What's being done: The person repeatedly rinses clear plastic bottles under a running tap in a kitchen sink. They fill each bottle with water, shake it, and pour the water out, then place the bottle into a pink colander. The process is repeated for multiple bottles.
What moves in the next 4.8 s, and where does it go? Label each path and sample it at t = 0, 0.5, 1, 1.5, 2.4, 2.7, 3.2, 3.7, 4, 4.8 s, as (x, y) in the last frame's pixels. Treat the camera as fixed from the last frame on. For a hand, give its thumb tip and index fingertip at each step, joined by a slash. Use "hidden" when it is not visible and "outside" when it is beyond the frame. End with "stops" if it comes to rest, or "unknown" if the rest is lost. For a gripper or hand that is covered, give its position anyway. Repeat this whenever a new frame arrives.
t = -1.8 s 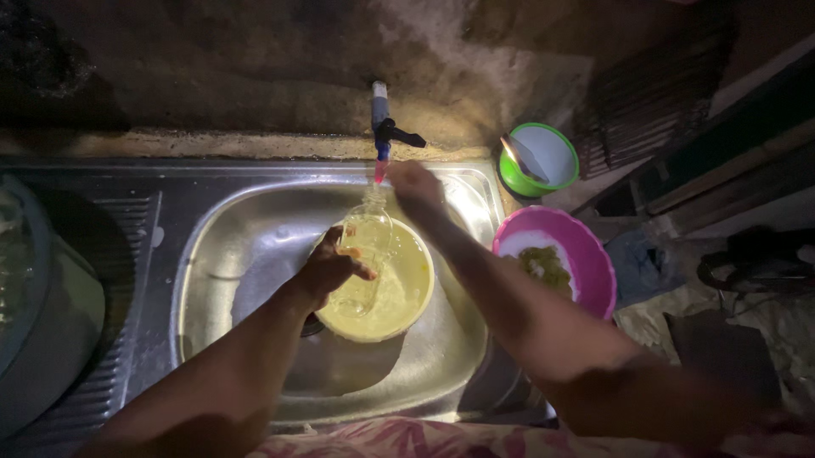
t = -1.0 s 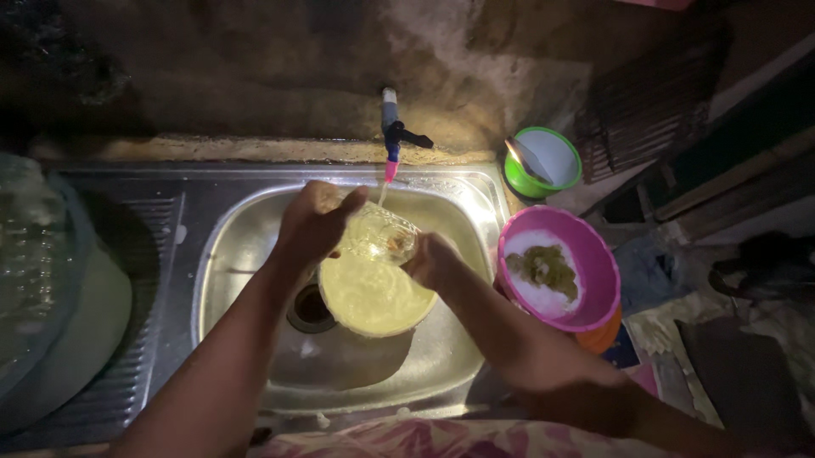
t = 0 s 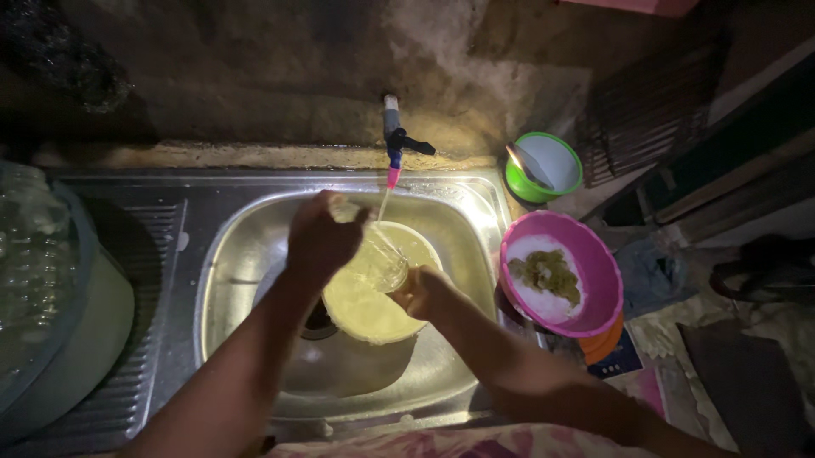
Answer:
clear plastic bottle: (367, 248) (349, 258) (352, 249) (339, 259) (355, 250) (347, 299) (334, 268) (344, 270) (337, 276) (331, 240)
left hand: (371, 211)/(339, 200) (309, 257)/(345, 260) (327, 216)/(302, 211) (289, 259)/(306, 266) (319, 224)/(299, 211) (299, 301)/(336, 296) (318, 256)/(279, 231) (292, 260)/(314, 270) (294, 275)/(321, 278) (253, 225)/(261, 229)
right hand: (403, 271)/(388, 271) (389, 192)/(384, 187) (416, 239)/(403, 241) (395, 198)/(397, 192) (415, 233)/(405, 233) (378, 220)/(369, 206) (390, 254)/(378, 259) (413, 204)/(407, 211) (389, 206)/(379, 188) (408, 192)/(399, 193)

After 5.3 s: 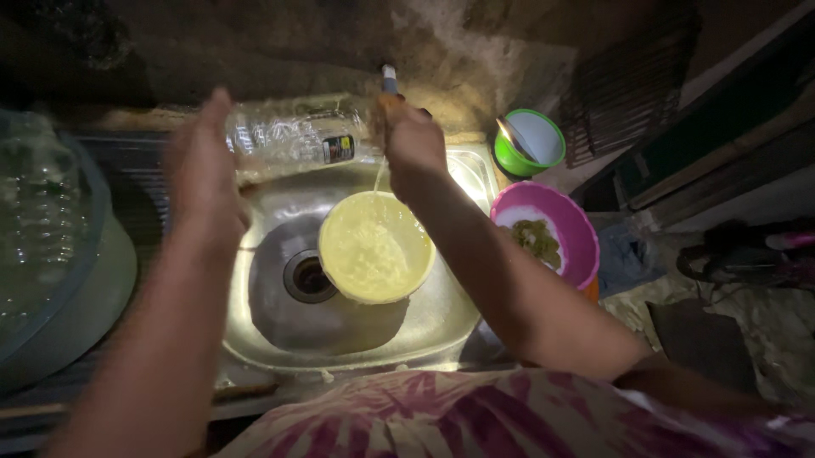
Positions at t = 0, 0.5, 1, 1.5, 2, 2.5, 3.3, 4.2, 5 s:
clear plastic bottle: (299, 137) (291, 127) (282, 159) (291, 150) (287, 182) (287, 154) (307, 165) (301, 172) (308, 177)
left hand: (224, 108)/(219, 123) (206, 64)/(159, 53) (225, 183)/(273, 188) (281, 124)/(238, 65) (282, 196)/(313, 191) (266, 115)/(228, 88) (256, 172)/(283, 178) (283, 186)/(311, 179) (297, 172)/(266, 141)
right hand: (384, 106)/(373, 105) (379, 107)/(367, 109) (325, 44)/(309, 14) (356, 161)/(337, 152) (296, 70)/(281, 47) (351, 162)/(331, 158) (350, 62)/(344, 40) (305, 76)/(294, 49) (384, 123)/(370, 125)

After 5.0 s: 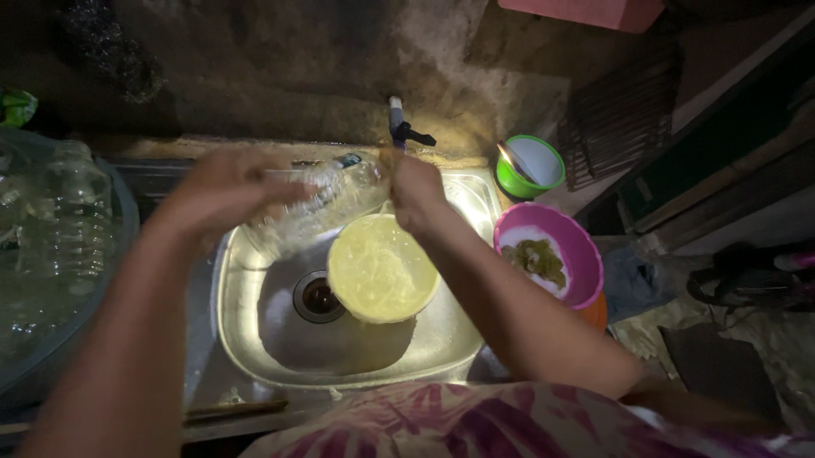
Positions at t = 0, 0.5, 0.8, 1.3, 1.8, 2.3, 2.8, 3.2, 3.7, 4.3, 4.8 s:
clear plastic bottle: (318, 201) (343, 226) (345, 241) (353, 241) (351, 242) (330, 257) (320, 268) (325, 279) (321, 287) (317, 286) (367, 217)
left hand: (310, 197)/(280, 169) (359, 233)/(358, 206) (342, 192)/(371, 219) (345, 204)/(384, 217) (341, 206)/(375, 221) (326, 220)/(343, 248) (329, 238)/(332, 255) (324, 245)/(328, 266) (338, 272)/(317, 287) (338, 272)/(308, 263) (379, 239)/(348, 211)
right hand: (389, 150)/(375, 151) (334, 114)/(328, 106) (372, 178)/(361, 190) (380, 209)/(371, 216) (379, 206)/(369, 217) (403, 246)/(397, 257) (361, 245)/(350, 257) (401, 262)/(397, 266) (414, 260)/(410, 265) (409, 262)/(405, 268) (387, 199)/(386, 207)

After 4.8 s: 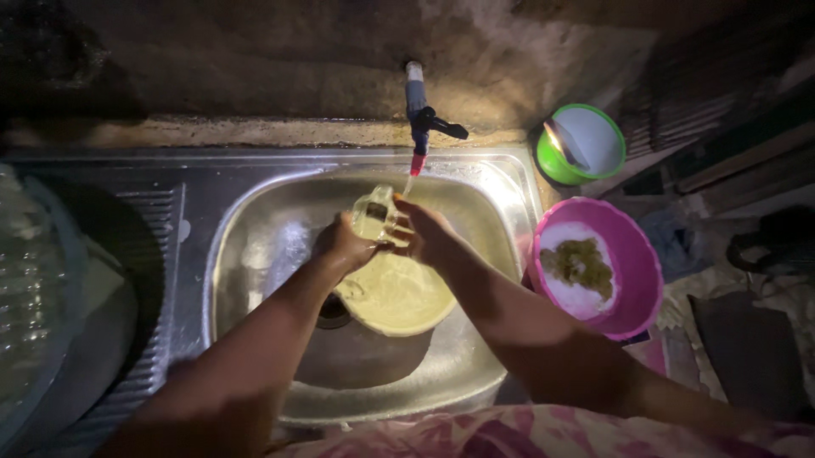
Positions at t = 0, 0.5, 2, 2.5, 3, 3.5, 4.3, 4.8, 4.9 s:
clear plastic bottle: (371, 220) (405, 200) (398, 221) (386, 254) (362, 286) (353, 396) hidden hidden hidden
left hand: (385, 248)/(347, 210) (396, 201)/(372, 187) (410, 238)/(394, 197) (362, 225)/(366, 241) (330, 229)/(369, 257) (326, 288)/(371, 312) outside unknown
right hand: (395, 199)/(393, 204) (431, 180)/(425, 181) (400, 190)/(407, 191) (387, 212)/(395, 201) (360, 244)/(380, 202) (335, 360)/(371, 274) unknown

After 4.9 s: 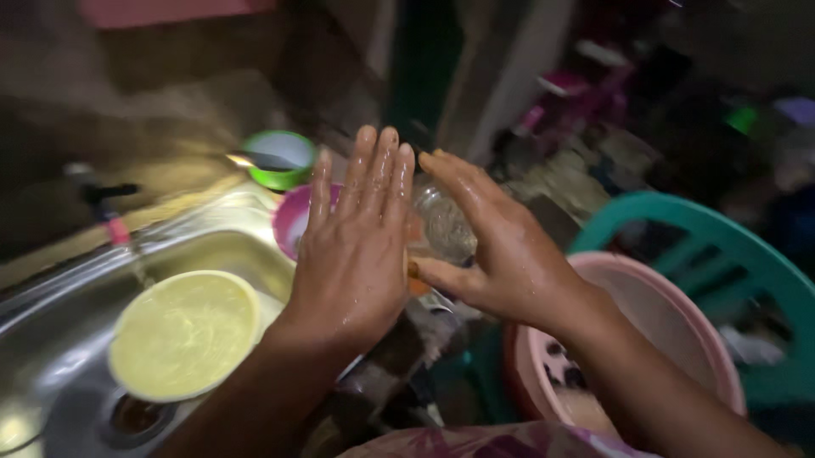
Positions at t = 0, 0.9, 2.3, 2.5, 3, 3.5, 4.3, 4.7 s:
clear plastic bottle: (442, 223) (707, 345) (729, 364) (729, 364) hidden hidden hidden hidden
left hand: (406, 243)/(401, 146) (674, 373)/(661, 297) (578, 288)/(561, 231) (509, 297)/(486, 237) (174, 412)/(112, 360) outside outside outside
right hand: (416, 271)/(427, 158) (661, 367)/(675, 309) (602, 275)/(605, 225) (527, 288)/(525, 232) (180, 402)/(171, 328) outside outside outside

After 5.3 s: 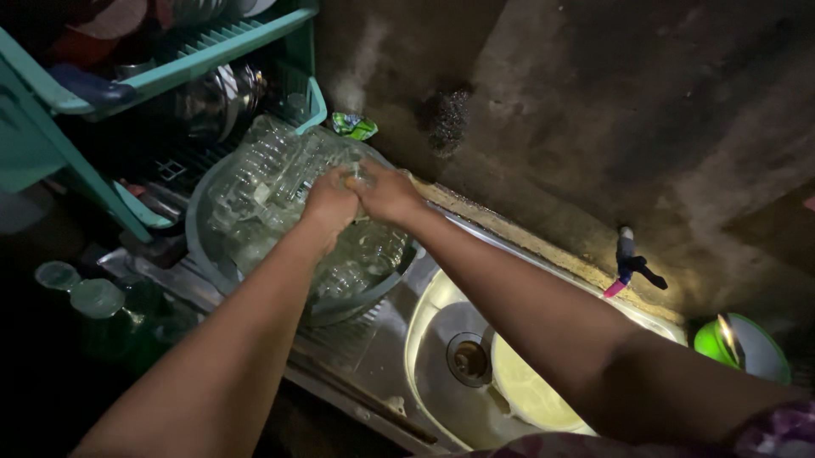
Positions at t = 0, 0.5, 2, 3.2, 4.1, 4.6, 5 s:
clear plastic bottle: (348, 182) (436, 195) (589, 325) (610, 356) (612, 364) (597, 378) (597, 371)
left hand: (356, 189)/(352, 169) (443, 229)/(435, 213) (578, 323)/(576, 335) (625, 352)/(604, 353) (611, 353)/(591, 351) (609, 384)/(589, 370) (609, 377)/(585, 361)
right hand: (347, 182)/(360, 157) (439, 225)/(461, 200) (628, 330)/(621, 335) (626, 369)/(616, 371) (615, 372)/(610, 365) (601, 395)/(598, 379) (600, 387)/(598, 373)

